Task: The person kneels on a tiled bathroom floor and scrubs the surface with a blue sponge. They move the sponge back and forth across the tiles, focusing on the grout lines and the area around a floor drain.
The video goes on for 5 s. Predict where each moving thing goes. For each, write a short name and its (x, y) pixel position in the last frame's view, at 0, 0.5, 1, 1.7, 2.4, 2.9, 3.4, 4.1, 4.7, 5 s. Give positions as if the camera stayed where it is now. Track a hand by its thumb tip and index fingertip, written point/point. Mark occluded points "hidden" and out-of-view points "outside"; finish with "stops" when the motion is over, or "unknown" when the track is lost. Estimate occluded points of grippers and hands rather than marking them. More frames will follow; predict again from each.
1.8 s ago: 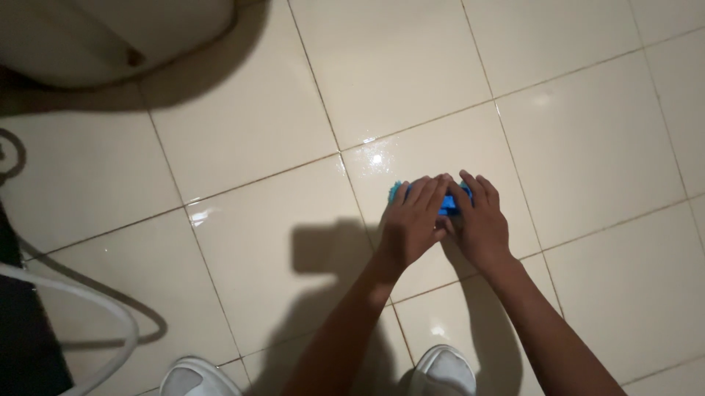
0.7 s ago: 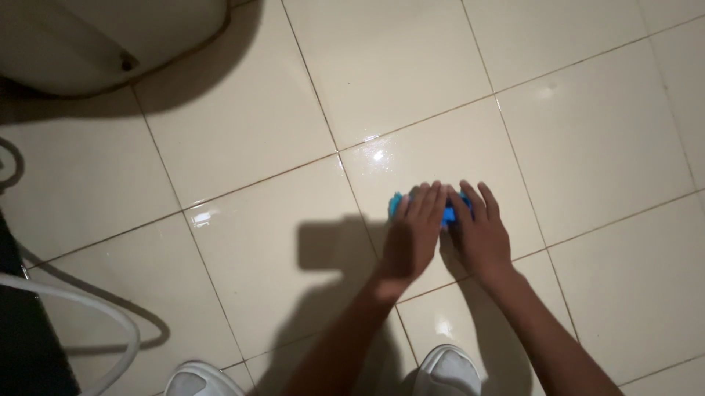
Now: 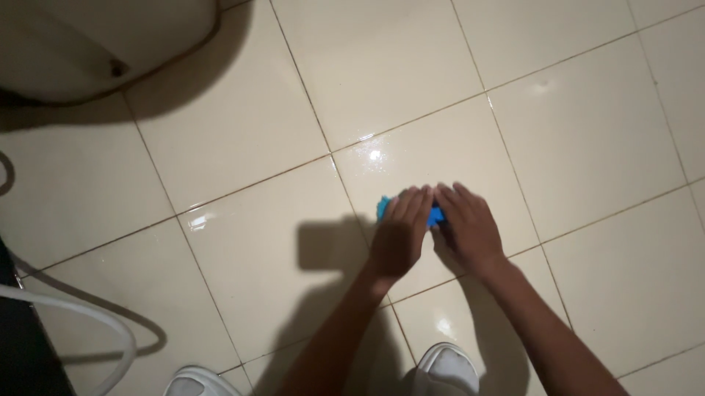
blue scrub brush: (421, 212) (409, 225) (369, 229) (378, 239) (389, 201) (397, 200) (394, 212) (391, 196) (395, 196) (405, 190)
left hand: (422, 221)/(428, 189) (408, 238)/(414, 202) (374, 239)/(370, 204) (382, 252)/(384, 216) (395, 216)/(395, 175) (386, 212)/(395, 171) (384, 238)/(396, 182) (378, 209)/(394, 167) (375, 202)/(401, 168) (377, 192)/(409, 161)
right hand: (437, 227)/(438, 190) (433, 238)/(427, 201) (391, 238)/(381, 204) (393, 255)/(393, 217) (402, 216)/(407, 174) (412, 211)/(410, 170) (415, 215)/(405, 186) (403, 213)/(408, 174) (405, 208)/(410, 172) (417, 204)/(417, 169)

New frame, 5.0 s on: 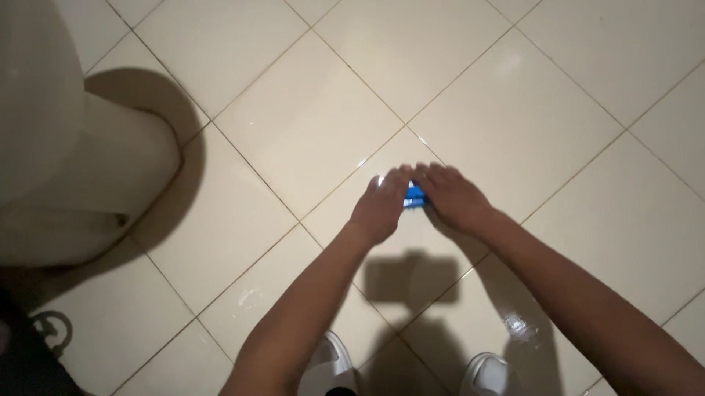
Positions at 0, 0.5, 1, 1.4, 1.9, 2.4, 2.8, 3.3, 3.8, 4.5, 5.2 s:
blue scrub brush: (413, 194) (416, 193) (425, 205) (427, 204) (425, 198) (412, 204) (408, 189) (408, 226) (410, 150) (408, 169) (436, 178)
left hand: (391, 205)/(406, 169) (397, 197)/(409, 166) (406, 211)/(416, 180) (411, 210)/(421, 177) (408, 204)/(419, 172) (402, 214)/(407, 179) (401, 203)/(398, 166) (398, 233)/(402, 201) (405, 161)/(401, 124) (397, 181)/(399, 147) (420, 185)/(428, 153)
right hand: (429, 201)/(415, 172) (435, 198)/(420, 169) (437, 214)/(426, 183) (438, 215)/(431, 182) (435, 208)/(430, 175) (424, 216)/(417, 181) (420, 193)/(409, 165) (427, 230)/(409, 202) (428, 156)/(413, 123) (422, 176)/(412, 144) (450, 184)/(441, 155)

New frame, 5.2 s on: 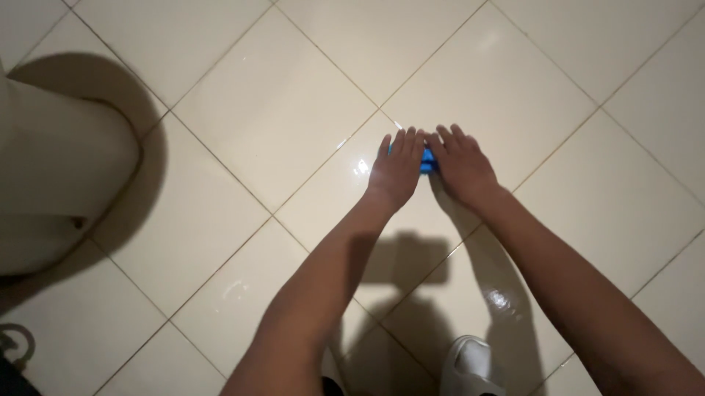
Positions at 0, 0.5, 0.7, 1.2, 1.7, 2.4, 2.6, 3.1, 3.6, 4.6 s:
blue scrub brush: (425, 158) (432, 172) (437, 170) (437, 177) (432, 219) (423, 209) (416, 185) (378, 206) (364, 230) (413, 192)
left hand: (409, 165)/(417, 132) (417, 183)/(432, 150) (420, 176)/(433, 144) (420, 182)/(436, 150) (410, 226)/(428, 195) (407, 222)/(417, 187) (405, 200)/(408, 163) (372, 219)/(371, 183) (351, 243)/(355, 205) (402, 206)/(405, 169)
right hand: (439, 165)/(431, 134) (447, 183)/(441, 151) (451, 177)/(448, 146) (451, 188)/(444, 156) (447, 228)/(437, 198) (438, 215)/(425, 184) (433, 187)/(419, 161) (396, 212)/(378, 182) (386, 225)/(366, 205) (429, 194)/(417, 168)

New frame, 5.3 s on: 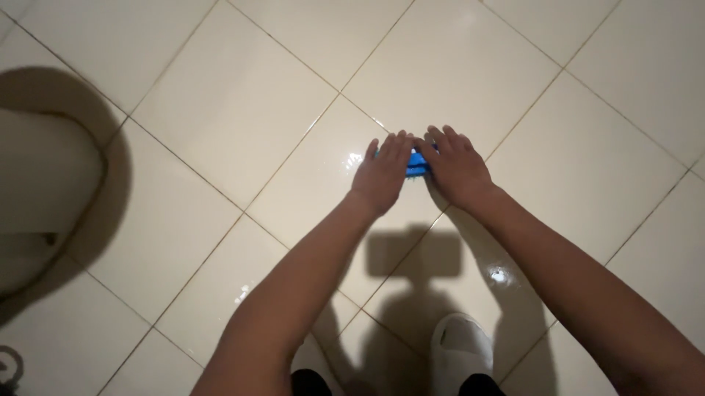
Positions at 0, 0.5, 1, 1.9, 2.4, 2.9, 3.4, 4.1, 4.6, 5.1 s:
blue scrub brush: (414, 163) (428, 177) (427, 160) (348, 198) (340, 227) (348, 218) (345, 219) (295, 231) (308, 209) (310, 195)
left hand: (397, 175)/(408, 139) (408, 187)/(425, 152) (409, 176)/(423, 136) (343, 217)/(331, 180) (335, 246)/(327, 207) (338, 233)/(335, 193) (332, 234)/(332, 193) (296, 253)/(273, 219) (313, 221)/(288, 187) (313, 211)/(291, 175)
right hand: (430, 172)/(419, 142) (443, 189)/(434, 154) (441, 170)/(432, 136) (362, 191)/(339, 170) (365, 224)/(340, 207) (369, 221)/(345, 198) (366, 224)/(345, 197) (320, 232)/(289, 211) (327, 209)/(300, 183) (330, 202)/(303, 174)

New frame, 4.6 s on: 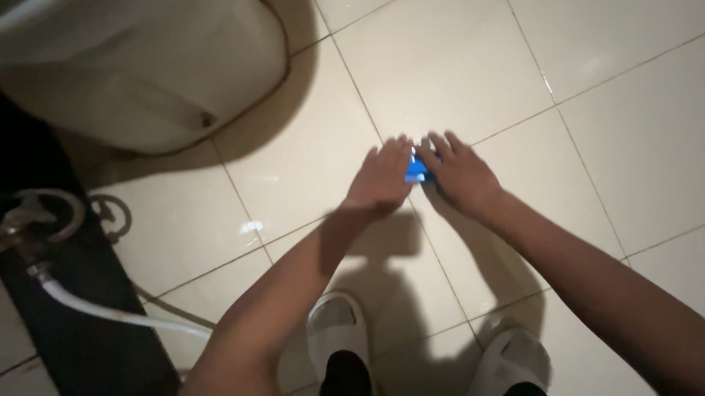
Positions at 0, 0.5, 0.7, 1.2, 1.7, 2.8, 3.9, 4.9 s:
blue scrub brush: (416, 168) (423, 157) (430, 185) (435, 185) (427, 174) (427, 178) (475, 160) (472, 174)
left hand: (414, 181)/(408, 141) (417, 173)/(416, 131) (422, 198)/(425, 160) (425, 198)/(433, 159) (417, 187)/(420, 148) (421, 189)/(423, 152) (461, 169)/(468, 133) (459, 188)/(473, 149)
right hand: (434, 176)/(422, 142) (439, 171)/(429, 135) (451, 196)/(434, 161) (454, 197)/(446, 163) (447, 185)/(433, 154) (446, 187)/(435, 154) (489, 170)/(483, 139) (490, 187)/(483, 151)

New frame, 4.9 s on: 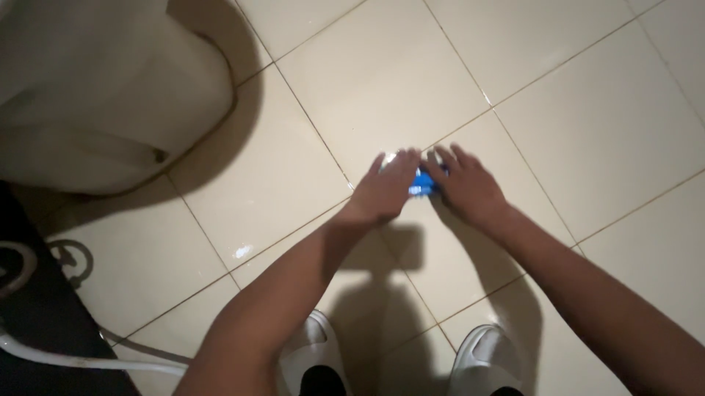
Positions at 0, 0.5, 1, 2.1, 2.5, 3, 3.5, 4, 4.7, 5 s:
blue scrub brush: (420, 181) (397, 197) (396, 208) (376, 214) (371, 190) (395, 179) (416, 189) (426, 214) (441, 222) (442, 248)
left hand: (409, 196)/(417, 158) (389, 211)/(389, 172) (387, 218)/(387, 179) (370, 223)/(364, 192) (368, 207)/(359, 166) (390, 196)/(383, 156) (409, 202)/(409, 162) (421, 228)/(425, 188) (427, 235)/(441, 197) (431, 248)/(440, 221)
right hand: (438, 192)/(427, 159) (413, 206)/(398, 175) (415, 214)/(398, 183) (397, 221)/(376, 189) (394, 193)/(372, 166) (415, 186)/(397, 159) (436, 198)/(419, 170) (444, 225)/(433, 191) (460, 233)/(451, 202) (456, 259)/(448, 229)

